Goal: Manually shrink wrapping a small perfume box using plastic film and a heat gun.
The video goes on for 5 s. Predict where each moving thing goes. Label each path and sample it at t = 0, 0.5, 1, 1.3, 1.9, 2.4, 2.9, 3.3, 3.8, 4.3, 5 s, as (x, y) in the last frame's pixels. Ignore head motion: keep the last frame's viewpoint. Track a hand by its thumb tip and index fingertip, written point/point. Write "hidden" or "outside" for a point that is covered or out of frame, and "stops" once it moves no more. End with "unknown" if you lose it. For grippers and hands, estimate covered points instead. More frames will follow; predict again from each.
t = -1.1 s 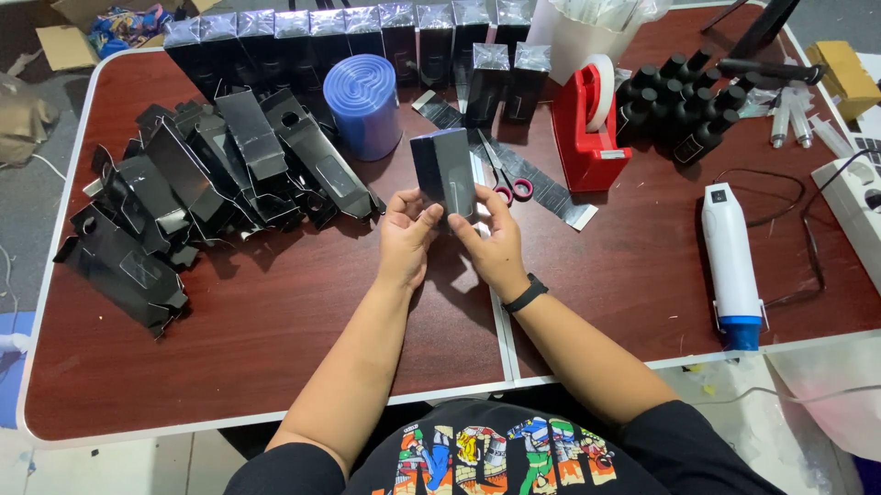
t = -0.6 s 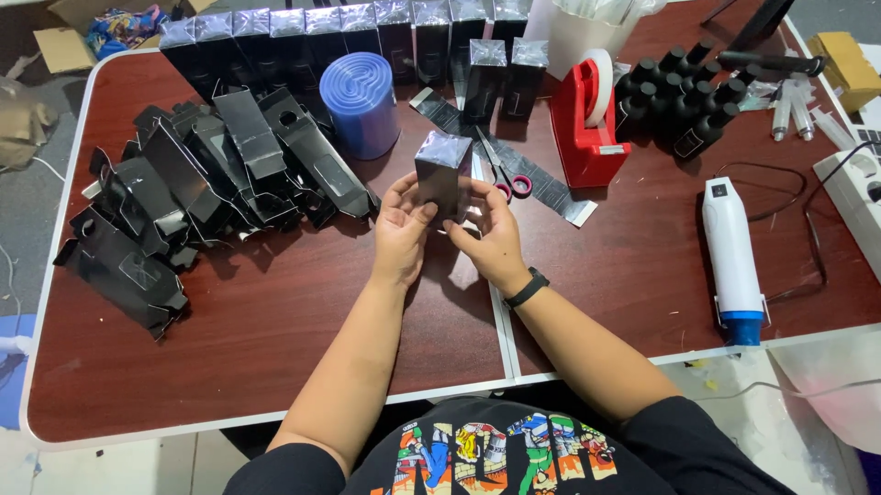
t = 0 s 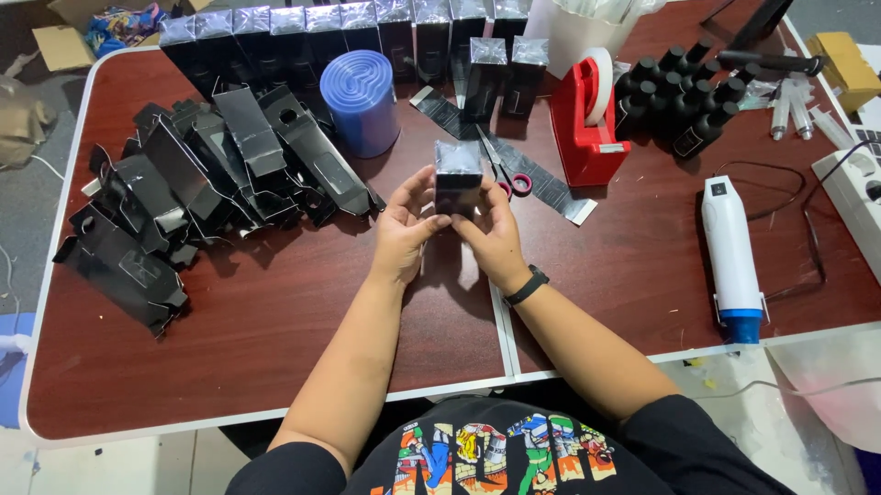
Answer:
black perfume box in plastic film: (457, 179) (450, 183) (437, 182) (431, 178) (432, 173) (433, 175) (420, 178) (433, 176) (423, 178) stops
left hand: (459, 219)/(431, 168) (426, 199)/(429, 178) (416, 189)/(443, 185) (412, 189)/(437, 187) (415, 191)/(418, 179) (430, 192)/(415, 181) (412, 189)/(399, 193) (412, 184)/(414, 187) (414, 185)/(423, 178) stops
right hand: (451, 218)/(466, 180) (458, 204)/(471, 179) (439, 219)/(456, 188) (431, 233)/(453, 185) (468, 201)/(460, 175) (481, 189)/(460, 185) (442, 216)/(442, 194) (456, 208)/(456, 185) (457, 199)/(442, 207) (452, 207)/(451, 206) (478, 192)/(474, 186)

